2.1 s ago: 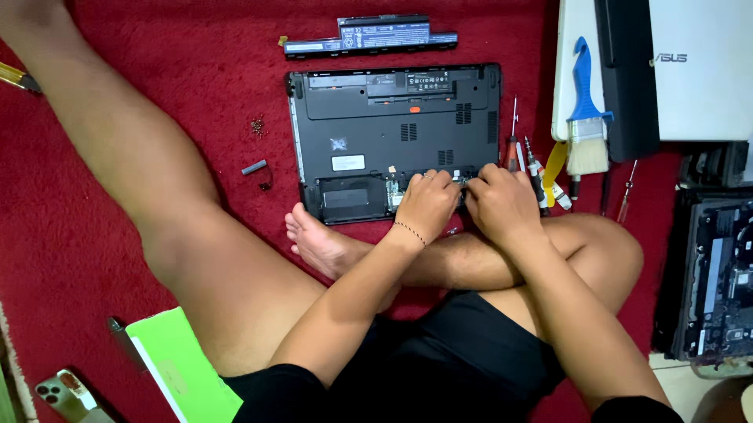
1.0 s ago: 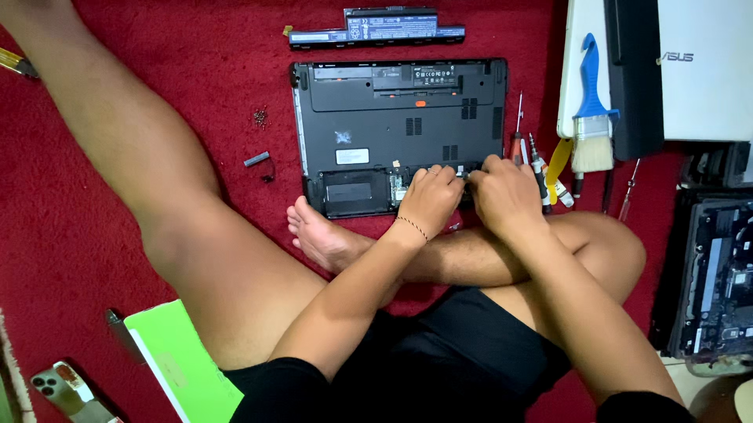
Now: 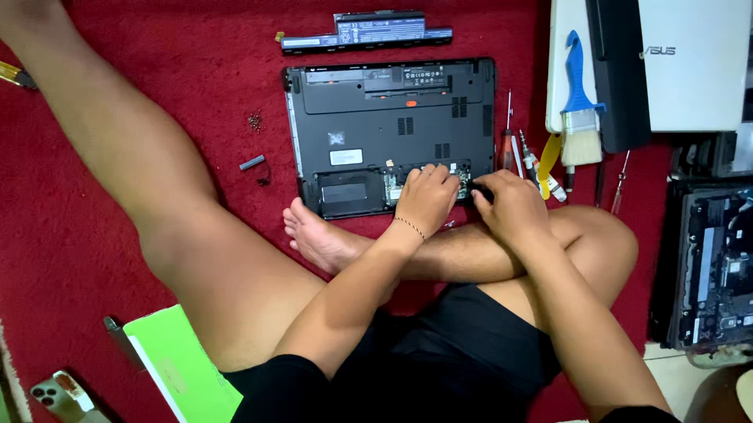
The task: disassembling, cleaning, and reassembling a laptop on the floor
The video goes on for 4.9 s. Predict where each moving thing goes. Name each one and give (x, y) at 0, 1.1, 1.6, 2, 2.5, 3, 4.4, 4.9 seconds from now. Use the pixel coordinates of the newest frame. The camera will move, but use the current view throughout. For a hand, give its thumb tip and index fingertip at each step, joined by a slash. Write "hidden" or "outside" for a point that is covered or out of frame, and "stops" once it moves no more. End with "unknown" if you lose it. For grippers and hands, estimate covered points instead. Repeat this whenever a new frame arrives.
left hand: (456, 185)/(451, 188) (456, 184)/(449, 188) (453, 186)/(450, 187) (379, 138)/(382, 125) (343, 135)/(342, 121) (344, 133)/(342, 117) (349, 131)/(344, 113) (351, 132)/(347, 109)
right hand: (475, 195)/(474, 185) (464, 188)/(469, 185) (466, 186)/(469, 184) (450, 148)/(448, 130) (434, 136)/(437, 102) (359, 240)/(359, 177) (349, 269)/(294, 226) (357, 286)/(290, 225)

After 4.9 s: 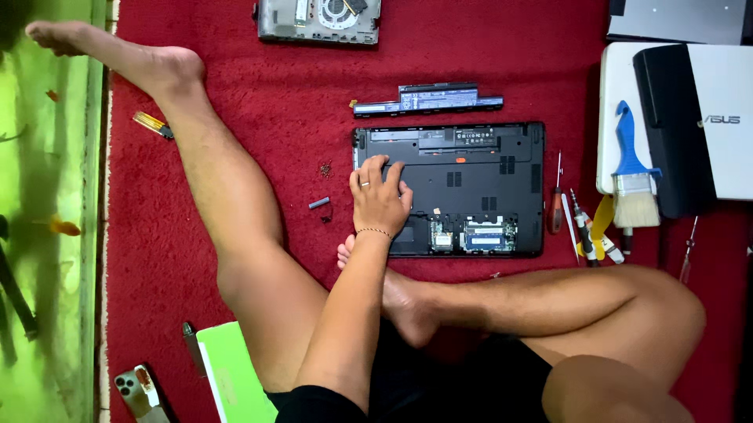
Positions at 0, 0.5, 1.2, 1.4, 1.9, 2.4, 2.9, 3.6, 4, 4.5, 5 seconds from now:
left hand: (402, 184)/(400, 164) (400, 181)/(398, 155) (401, 188)/(401, 160) (400, 184)/(401, 158) (482, 228)/(484, 219) (505, 236)/(505, 236) (505, 237)/(504, 234) (440, 240)/(442, 234) (403, 231)/(405, 224) (442, 234)/(440, 230) (442, 232)/(438, 231)
right hand: (396, 327)/(341, 263) (383, 322)/(340, 267) (409, 273)/(403, 272) (484, 283)/(479, 267) (529, 243)/(526, 231) (528, 242)/(528, 230) (525, 241)/(526, 230) (525, 237)/(528, 225) (464, 252)/(462, 240) (456, 245)/(460, 239) (457, 243)/(461, 240)

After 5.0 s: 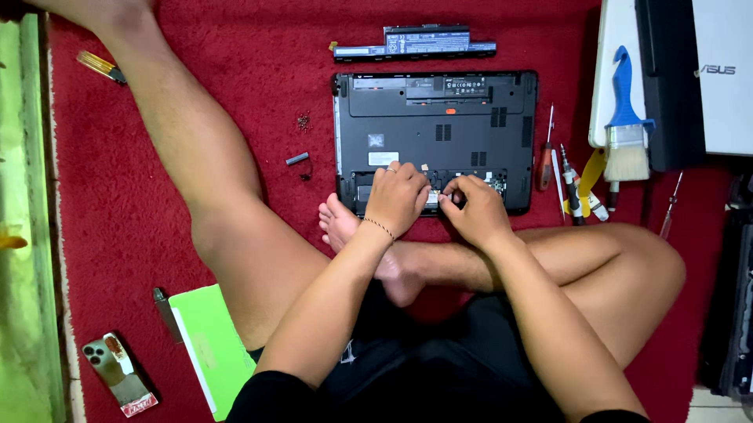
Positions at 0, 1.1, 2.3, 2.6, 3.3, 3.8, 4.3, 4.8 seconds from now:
small gray cylindrical component with wire: (298, 159) (298, 159) (298, 159) (298, 159) (298, 159) (302, 160) (306, 162) (400, 180)
left hand: (428, 188)/(424, 187) (428, 186)/(426, 186) (426, 189)/(425, 187) (427, 188)/(426, 186) (425, 186)/(423, 183) (342, 160)/(339, 148) (298, 169)/(299, 162) (399, 188)/(399, 169)
right hand: (443, 200)/(447, 196) (441, 198)/(449, 195) (440, 196)/(448, 195) (441, 195)/(448, 194) (441, 189)/(448, 194) (436, 188)/(445, 190) (309, 198)/(305, 175) (417, 194)/(412, 179)

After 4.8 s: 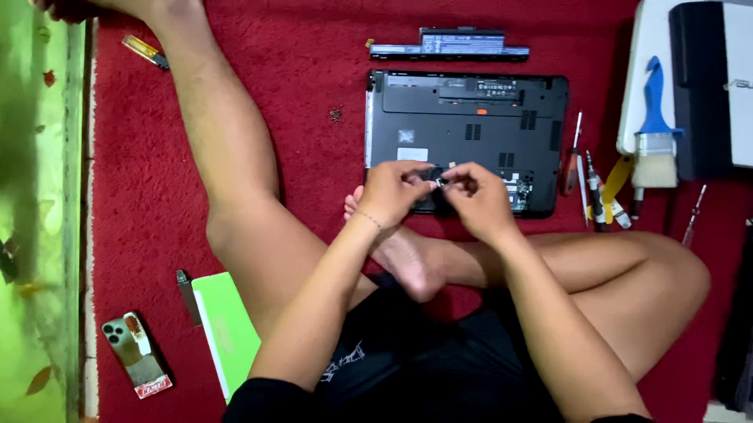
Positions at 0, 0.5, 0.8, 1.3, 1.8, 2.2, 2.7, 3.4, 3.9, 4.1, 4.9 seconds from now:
left hand: (429, 184)/(430, 166) (435, 184)/(437, 173) (437, 183)/(437, 175) (442, 183)/(444, 174) (436, 185)/(438, 175) (438, 185)/(440, 175) (436, 186)/(436, 177) stops
right hand: (446, 191)/(442, 177) (451, 193)/(450, 183) (454, 192)/(453, 187) (456, 191)/(455, 187) (454, 190)/(454, 186) (454, 188)/(452, 184) (452, 192)/(452, 189) (452, 193)/(451, 186) (455, 207)/(447, 191) (455, 206)/(451, 190) (453, 210)/(452, 182)

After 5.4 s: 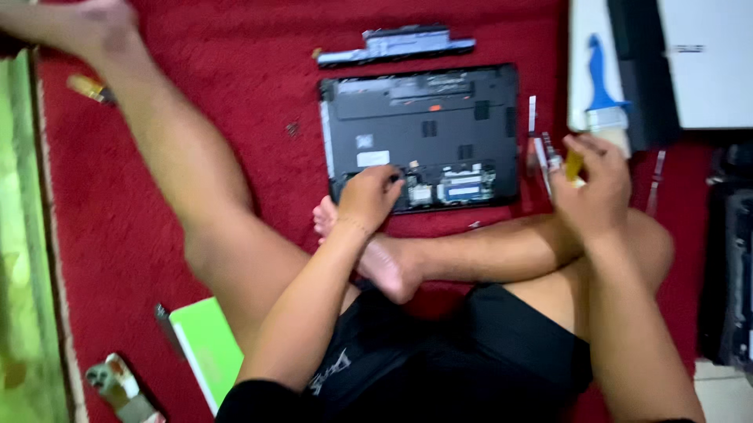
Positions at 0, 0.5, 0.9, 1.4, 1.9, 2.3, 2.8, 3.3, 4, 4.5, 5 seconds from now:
black laptop access cover panel: (645, 66) (645, 66) (657, 58) (703, 35) (436, 170) (416, 190) (422, 192) (422, 191) (418, 192) stops
left hand: (399, 183)/(398, 174) (478, 171)/(480, 149) (599, 41)/outside outside (352, 189)/(341, 166) (348, 210)/(338, 190) (347, 214)/(338, 197) (348, 210)/(336, 197) (351, 212)/(335, 197) (354, 214)/(329, 189) (355, 215)/(341, 186)
right hand: (556, 167)/(567, 139) (652, 123)/(694, 101) (670, 128)/(700, 123) (711, 126)/outside (509, 187)/(525, 135) (474, 218)/(488, 158) (488, 204)/(491, 161) (485, 201)/(485, 165) (487, 204)/(483, 165) (487, 203)/(484, 166) (453, 210)/(445, 188)

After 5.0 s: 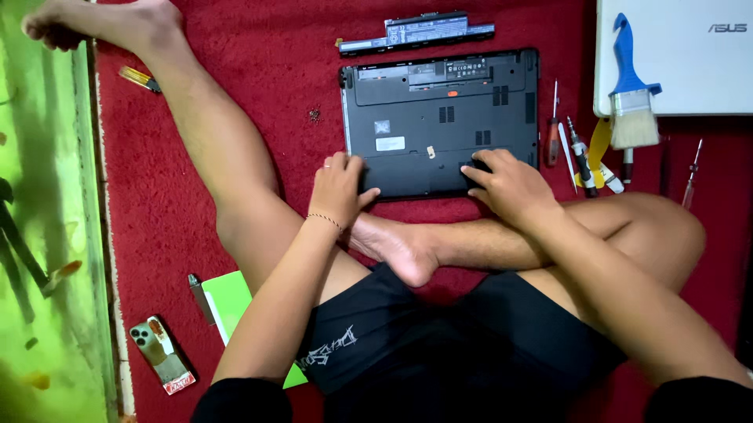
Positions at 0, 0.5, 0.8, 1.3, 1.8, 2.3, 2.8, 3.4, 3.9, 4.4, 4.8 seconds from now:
red-handled screwdriver: (553, 125) (553, 125) (553, 125) (553, 125) (558, 124) (563, 122) (457, 151) (430, 155) (416, 186) (398, 198) (437, 167)
left hand: (377, 196)/(364, 168) (382, 205)/(386, 162) (390, 203)/(382, 148) (388, 175)/(368, 137) (344, 146)/(334, 136) (318, 137)/(307, 128) (323, 138)/(318, 135) stops
right hand: (474, 193)/(466, 171) (458, 196)/(462, 166) (470, 165)/(486, 139) (486, 156)/(521, 116) (552, 139)/(563, 130) (559, 134)/(564, 136) (461, 167)/(470, 161) (431, 145)/(446, 152) (417, 174)/(435, 175) (405, 186)/(420, 184) (425, 175)/(444, 173)

